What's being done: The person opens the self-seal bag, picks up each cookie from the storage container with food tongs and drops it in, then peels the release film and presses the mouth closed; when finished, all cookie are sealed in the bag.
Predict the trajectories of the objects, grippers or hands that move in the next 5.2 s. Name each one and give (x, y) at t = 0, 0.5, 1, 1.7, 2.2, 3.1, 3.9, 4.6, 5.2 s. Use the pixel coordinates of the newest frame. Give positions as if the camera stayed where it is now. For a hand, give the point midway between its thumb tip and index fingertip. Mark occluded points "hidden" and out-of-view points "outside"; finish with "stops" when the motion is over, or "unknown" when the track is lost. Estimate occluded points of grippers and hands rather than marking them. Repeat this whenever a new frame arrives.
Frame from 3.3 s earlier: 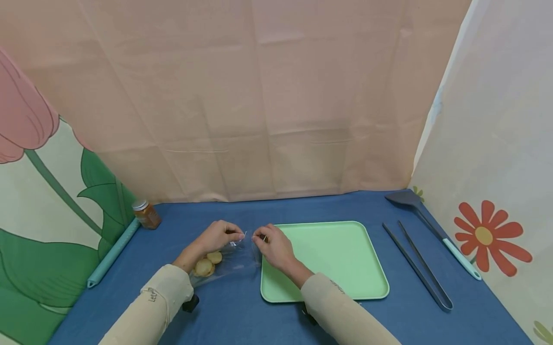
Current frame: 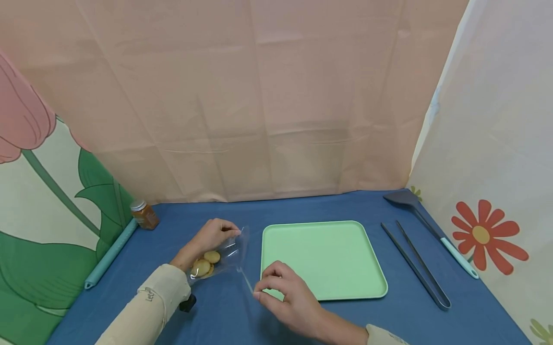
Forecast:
thin clear release film strip: (246, 281) (245, 294) hidden hidden hidden hidden hidden (386, 250) (390, 251)
right hand: (251, 296) (248, 316) (253, 325) (318, 313) (383, 265) (376, 241) (376, 233) (375, 229) (303, 240)

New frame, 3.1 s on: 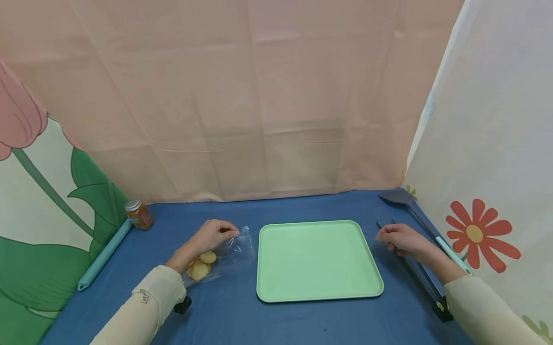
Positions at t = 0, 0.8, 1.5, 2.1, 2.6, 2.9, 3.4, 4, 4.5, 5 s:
clear plastic bag of cookies: (221, 257) (222, 257) (221, 257) (221, 257) (221, 256) (221, 256) (220, 256) (219, 256) (217, 255) (208, 253)
left hand: (235, 234) (236, 234) (236, 234) (236, 235) (235, 232) (235, 232) (233, 233) (233, 233) (229, 230) (207, 218)
right hand: (373, 240) (373, 233) (371, 229) (300, 240) (228, 289) (218, 285) (224, 270) (224, 263) (221, 268) (216, 262)

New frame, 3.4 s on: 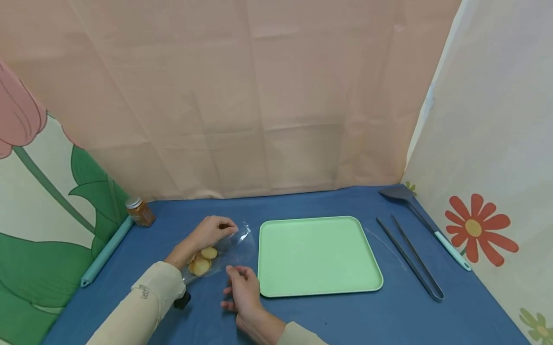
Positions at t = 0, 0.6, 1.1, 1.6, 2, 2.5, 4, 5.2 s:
clear plastic bag of cookies: (221, 252) (220, 252) (218, 251) (209, 249) (225, 228) (272, 230) (296, 219) (297, 210)
left hand: (234, 229) (234, 229) (230, 227) (208, 215) (195, 204) (232, 206) (263, 195) (262, 178)
right hand: (226, 266) (225, 260) (222, 264) (218, 259) (232, 234) (285, 209) (322, 194) (325, 175)

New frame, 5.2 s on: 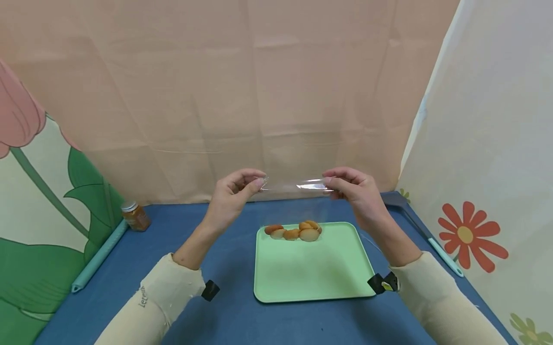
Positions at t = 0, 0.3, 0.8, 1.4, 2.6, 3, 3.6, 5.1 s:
clear plastic bag of cookies: (294, 213) (296, 214) (297, 216) (297, 220) (302, 219) (303, 220) (283, 229) (284, 225)
left hand: (260, 181) (260, 184) (256, 186) (257, 192) (271, 198) (275, 196) (277, 206) (276, 197)
right hand: (321, 178) (324, 178) (330, 182) (333, 187) (326, 192) (332, 192) (297, 200) (280, 202)

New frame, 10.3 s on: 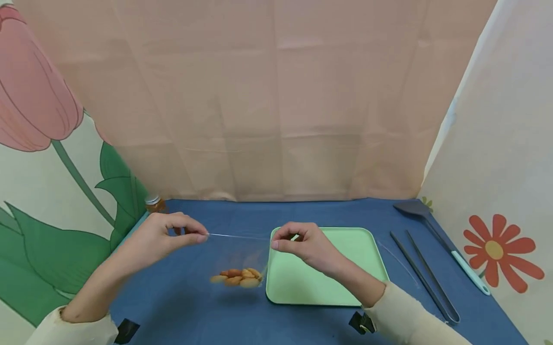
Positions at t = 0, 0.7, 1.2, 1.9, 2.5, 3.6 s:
clear plastic bag of cookies: (238, 262) (217, 276) (221, 263) (223, 258) stops
left hand: (202, 237) (184, 246) (199, 229) (204, 228) (205, 228) (193, 267)
right hand: (268, 245) (241, 252) (244, 232) (246, 230) (246, 230) (241, 268)

